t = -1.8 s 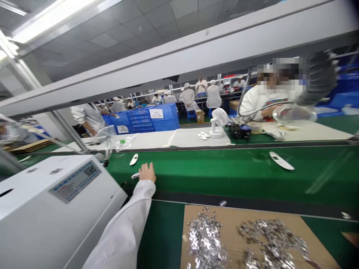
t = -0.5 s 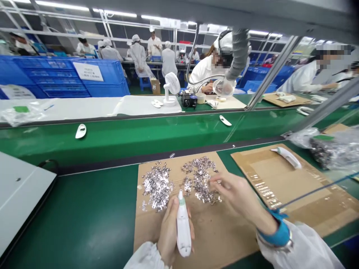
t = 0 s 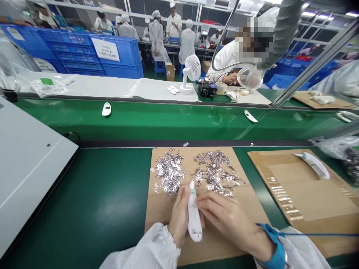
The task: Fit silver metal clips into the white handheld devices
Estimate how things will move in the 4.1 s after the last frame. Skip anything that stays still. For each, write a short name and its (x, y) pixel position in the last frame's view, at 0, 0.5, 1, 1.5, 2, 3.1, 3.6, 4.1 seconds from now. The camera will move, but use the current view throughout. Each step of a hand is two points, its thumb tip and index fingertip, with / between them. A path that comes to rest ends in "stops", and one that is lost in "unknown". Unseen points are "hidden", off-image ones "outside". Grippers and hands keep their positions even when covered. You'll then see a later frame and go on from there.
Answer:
white handheld device with green collar: (194, 214) (195, 214) (198, 222) (194, 217) (193, 216) (193, 213) stops
screwdriver with pale yellow handle: hidden hidden hidden hidden hidden (223, 200) (199, 192) (198, 199)
left hand: (190, 185)/(194, 196) (188, 186)/(193, 195) (193, 190)/(198, 194) (187, 186)/(194, 194) (185, 185)/(192, 188) (185, 185)/(189, 180) (184, 185)/(189, 183) (185, 185)/(189, 185)
right hand: (203, 206)/(198, 209) (204, 211)/(193, 210) (192, 172)/(190, 173) (194, 170)/(192, 171) (188, 204)/(189, 207) (221, 160)/(219, 167) (226, 160)/(225, 194) (225, 178)/(226, 210)

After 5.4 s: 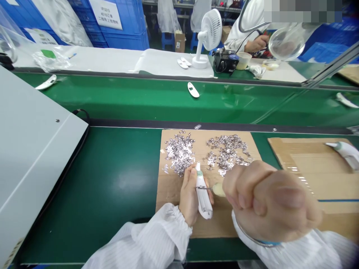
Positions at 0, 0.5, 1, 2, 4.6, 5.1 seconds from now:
white handheld device with green collar: (203, 193) (203, 193) (201, 191) (202, 194) hidden (344, 156)
white handheld device with green collar: hidden hidden hidden (66, 90) (66, 90) (95, 97)
screwdriver with pale yellow handle: (219, 190) (219, 188) (220, 196) (227, 188) hidden hidden
left hand: (194, 167)/(199, 165) (194, 168)/(199, 167) (194, 168)/(200, 166) (194, 168)/(199, 168) (158, 121)/(159, 118) (112, 97)/(106, 97)
right hand: (276, 180)/(263, 215) (286, 178)/(267, 215) (277, 193)/(261, 224) (300, 174)/(271, 209) unknown

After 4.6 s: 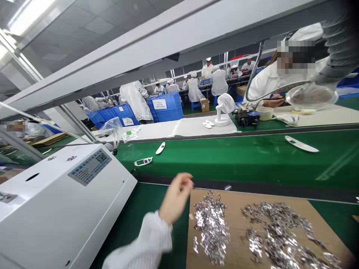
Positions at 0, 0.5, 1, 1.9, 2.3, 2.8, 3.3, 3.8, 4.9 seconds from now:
white handheld device with green collar: (144, 161) (149, 159) (161, 179) outside outside outside outside outside outside
left hand: (189, 183)/(190, 179) (158, 158)/(155, 158) unknown

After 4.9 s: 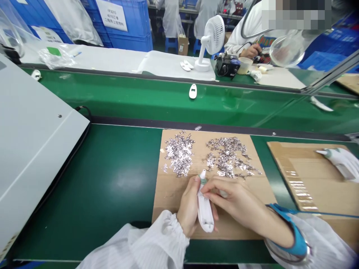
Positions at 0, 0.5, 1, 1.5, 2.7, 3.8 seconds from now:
screwdriver with pale yellow handle: hidden (248, 185) (231, 189) (230, 192) (219, 204) (228, 198)
left hand: (198, 177)/(214, 191) (199, 175)/(206, 176) (198, 175)/(205, 182) stops
right hand: (206, 192)/(203, 196) (226, 180)/(222, 186) (296, 159)/(278, 199) (315, 175)/(283, 219) (286, 239)/(261, 253) (318, 194)/(290, 233)

